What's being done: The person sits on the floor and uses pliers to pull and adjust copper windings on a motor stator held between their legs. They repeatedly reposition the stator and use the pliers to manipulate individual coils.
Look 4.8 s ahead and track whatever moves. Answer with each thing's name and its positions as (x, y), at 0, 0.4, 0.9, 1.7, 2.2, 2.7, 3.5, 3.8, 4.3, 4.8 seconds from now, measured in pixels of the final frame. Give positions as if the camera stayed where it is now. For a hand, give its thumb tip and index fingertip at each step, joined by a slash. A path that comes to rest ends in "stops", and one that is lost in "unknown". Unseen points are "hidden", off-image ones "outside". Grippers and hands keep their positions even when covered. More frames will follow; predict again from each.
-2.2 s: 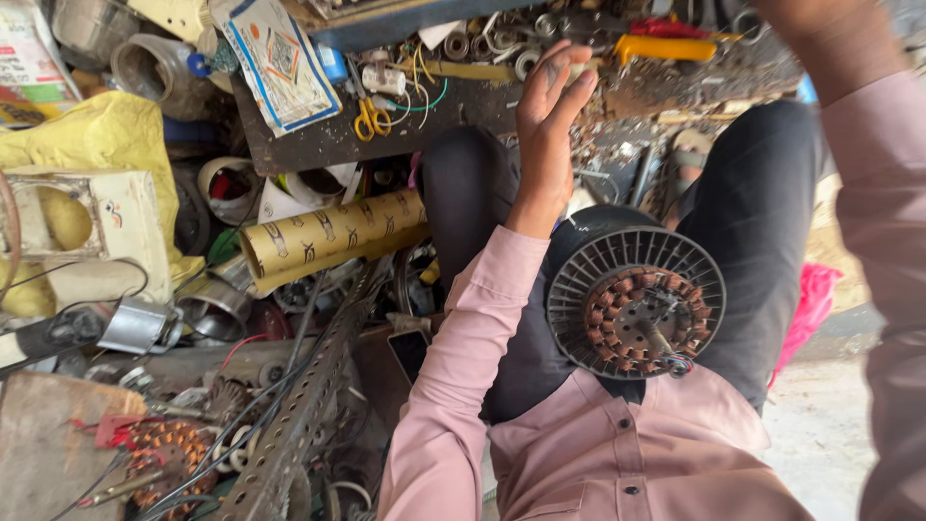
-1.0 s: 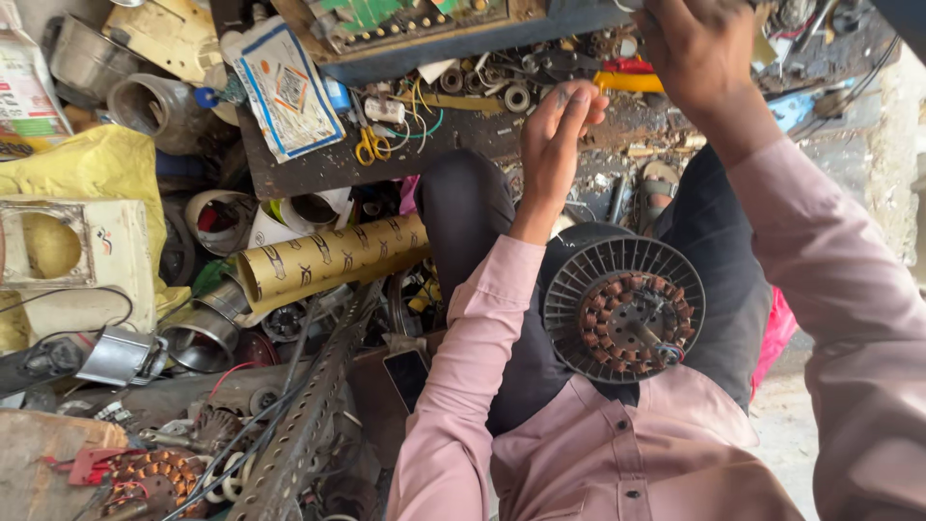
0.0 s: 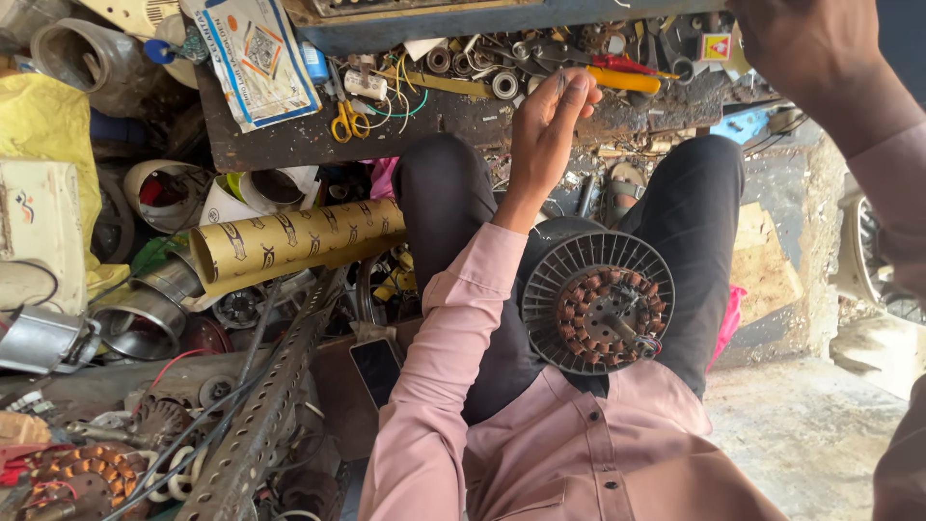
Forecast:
motor stator with copper windings: (609, 316) (609, 316) (609, 316) (609, 316) (609, 316) (609, 316) (609, 316) (609, 316) (609, 316) (651, 282)
black ribbed plastic spool: (596, 295) (596, 295) (596, 295) (596, 295) (596, 295) (596, 295) (596, 295) (596, 295) (596, 295) (646, 258)
blue-handled long-nose pliers: hidden (667, 58) (568, 135) (750, 205) (833, 236) (861, 237) outside outside (839, 281) (799, 267)
round steel bowl: hidden hidden hidden hidden hidden hidden (684, 202) outside (777, 260) (745, 262)
left hand: (578, 81)/(596, 83) (586, 86)/(595, 60) (615, 77)/(626, 88) (444, 95)/(461, 91) unknown
right hand: (750, 4)/outside (680, 94)/(674, 92) (572, 181)/(566, 157) (842, 174)/(832, 149) (841, 233)/(858, 221) (837, 243)/(872, 239) outside outside (816, 277)/(836, 278) (787, 261)/(794, 269)

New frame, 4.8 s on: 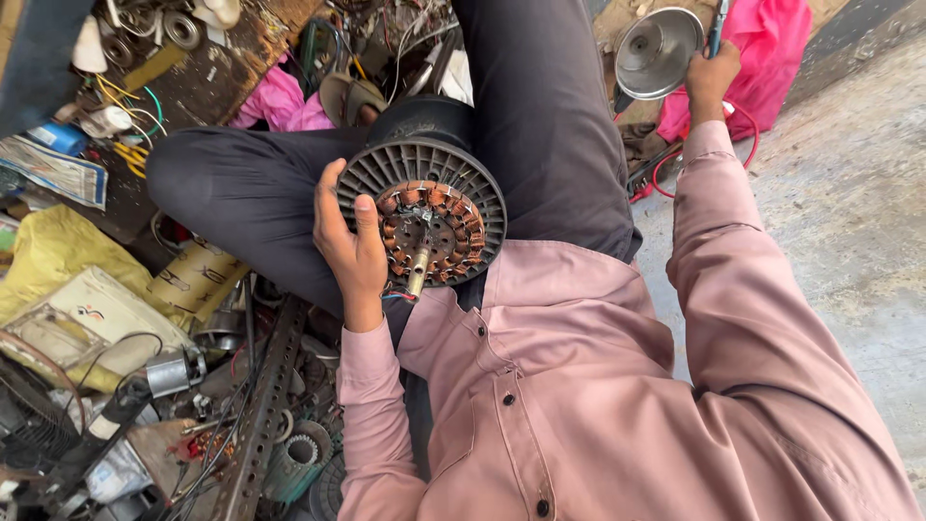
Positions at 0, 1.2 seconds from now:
motor stator with copper windings: (427, 232) (419, 260)
black ribbed plastic spool: (421, 205) (411, 243)
blue-handled long-nose pliers: (718, 26) (550, 242)
round steel bowl: (658, 54) (566, 178)
left hand: (362, 195)/(339, 162) (379, 293)/(376, 249)
right hand: (700, 26)/(711, 33) (573, 266)/(565, 259)

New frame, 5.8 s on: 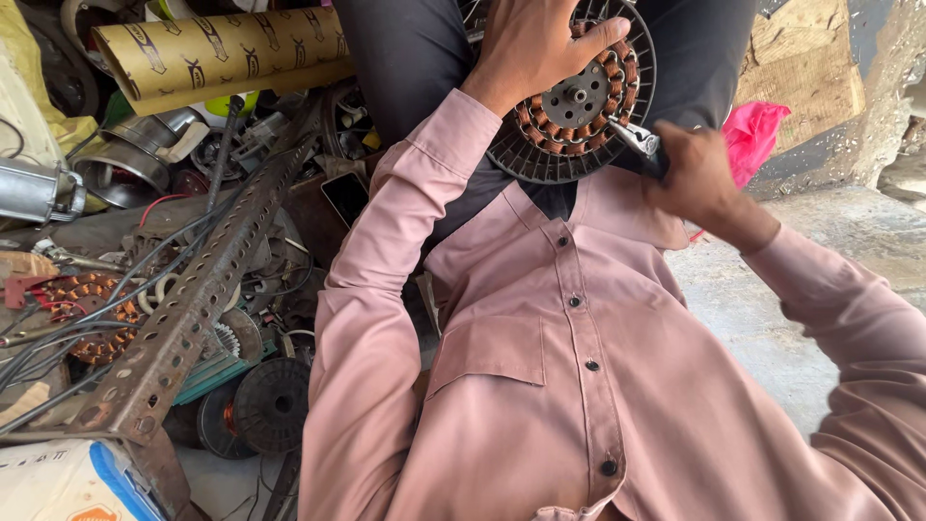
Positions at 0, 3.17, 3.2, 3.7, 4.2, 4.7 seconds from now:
blue-handled long-nose pliers: (647, 145) (638, 168) (639, 170) (654, 140) (744, 150) (779, 134)
small copper coil: (613, 130) (620, 134) (621, 133) (659, 113) hidden hidden
right hand: (655, 169)/(663, 156) (664, 227)/(635, 194) (664, 225)/(636, 192) (668, 157)/(675, 147) (731, 173)/(728, 152) (777, 170)/(763, 141)

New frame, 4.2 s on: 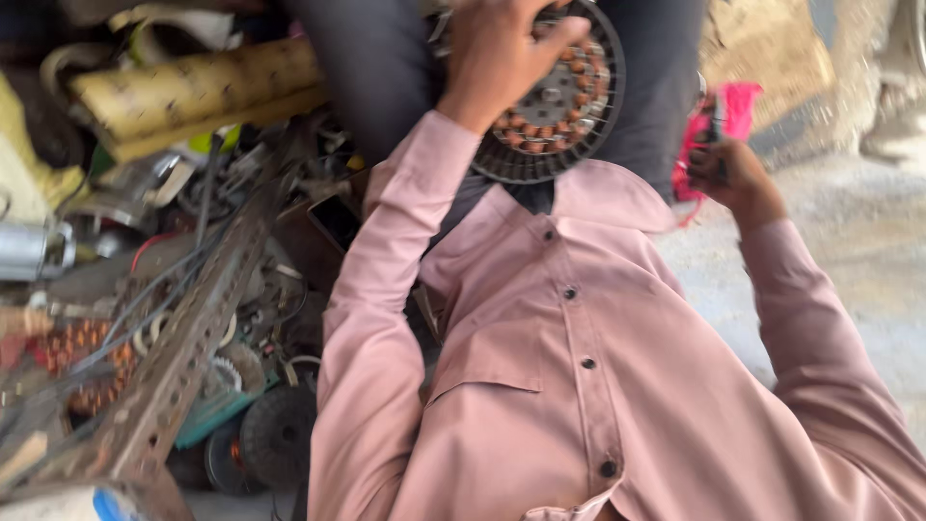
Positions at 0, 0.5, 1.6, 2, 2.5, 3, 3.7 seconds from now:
blue-handled long-nose pliers: (715, 133) (744, 114) (631, 149) (611, 148) (612, 146) (710, 133) (671, 153)
small copper coil: hidden hidden (585, 119) (587, 122) (593, 133) (688, 80) hidden
left hand: (584, 25)/(551, 5) (560, 20)/(518, 31) unknown
right hand: (705, 157)/(700, 137) (746, 149)/(730, 122) (650, 192)/(625, 170) (611, 187)/(605, 159) (626, 187)/(629, 153) (727, 193)/(701, 166) (699, 212)/(661, 174)

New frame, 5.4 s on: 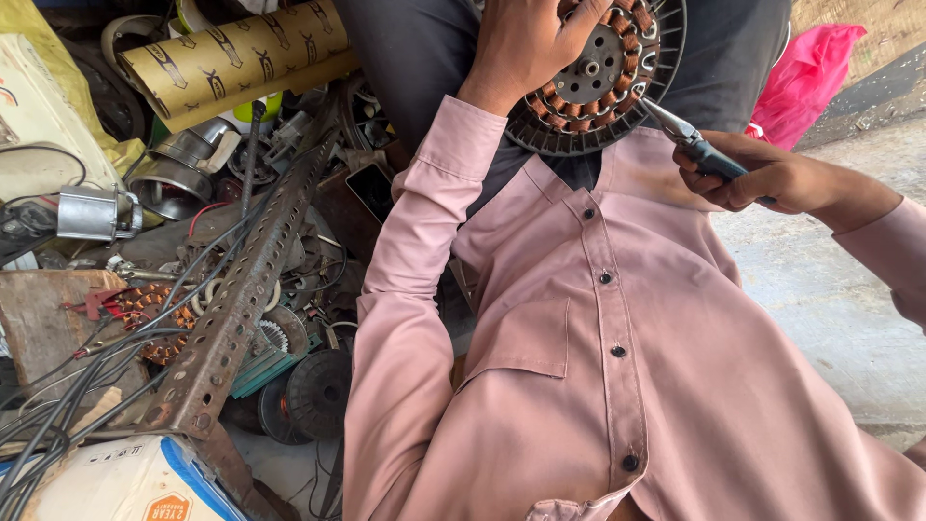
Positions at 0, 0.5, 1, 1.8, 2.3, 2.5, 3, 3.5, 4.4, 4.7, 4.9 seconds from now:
motor stator with copper windings: hidden hidden hidden (603, 50) (595, 37) (607, 45) (594, 49) (585, 51) (588, 52) (592, 50) (584, 55)
black ribbed plastic spool: hidden hidden hidden (598, 45) (592, 31) (604, 43) (587, 49) (579, 51) stops
blue-handled long-nose pliers: (692, 142) (670, 135) (649, 132) (832, 96) (824, 94) (822, 82) (688, 136) (667, 120) (766, 102) (813, 108) (798, 127)
small copper coil: hidden hidden hidden hidden hidden hidden (641, 83) (629, 85) (730, 53) (793, 64) hidden
right hand: (740, 207)/(691, 177) (681, 181)/(681, 144) (656, 184)/(661, 121) (837, 151)/(824, 125) (828, 125)/(802, 111) (832, 148)/(789, 106) (725, 205)/(675, 166) (686, 171)/(686, 133) (786, 159)/(761, 141) (821, 136)/(803, 129) (807, 136)/(783, 135)

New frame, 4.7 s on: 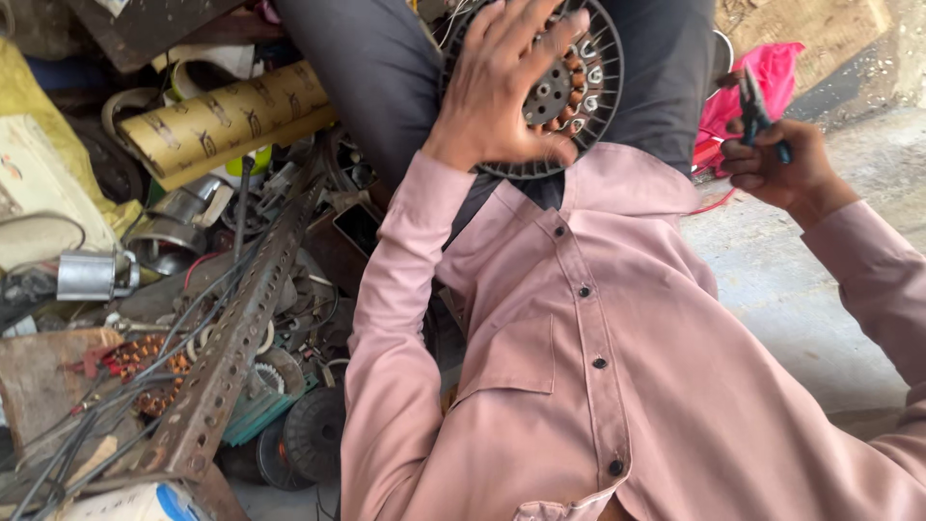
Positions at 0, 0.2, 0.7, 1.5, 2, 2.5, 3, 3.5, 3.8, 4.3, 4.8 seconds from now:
motor stator with copper windings: (538, 84) (535, 88) (541, 93) (535, 93) (538, 93) (533, 87) (520, 88) stops
blue-handled long-nose pliers: (757, 116) (748, 133) (643, 183) (615, 152) (610, 148) (727, 91) (764, 103) (631, 162) (633, 163) (612, 155) (598, 136)
small copper coil: hidden hidden (572, 132) (568, 126) (580, 129) (693, 42) hidden hidden hidden hidden hidden
left hand: (579, 152)/(577, 15) (555, 161)/(585, 36) (582, 121)/outside (576, 100)/(553, 25) (557, 72)/(549, 19) (557, 72)/(544, 21) (519, 80)/(482, 5) (553, 72)/(537, 30) (552, 70)/(534, 42) (553, 67)/(534, 59) (550, 61)/(530, 43)
right hand: (768, 140)/(751, 136) (757, 141)/(736, 142) (678, 226)/(640, 206) (623, 195)/(625, 171) (623, 190)/(622, 141) (732, 163)/(723, 129) (764, 136)/(756, 127) (664, 219)/(624, 190) (673, 217)/(632, 192) (622, 205)/(615, 176) (613, 188)/(617, 159)

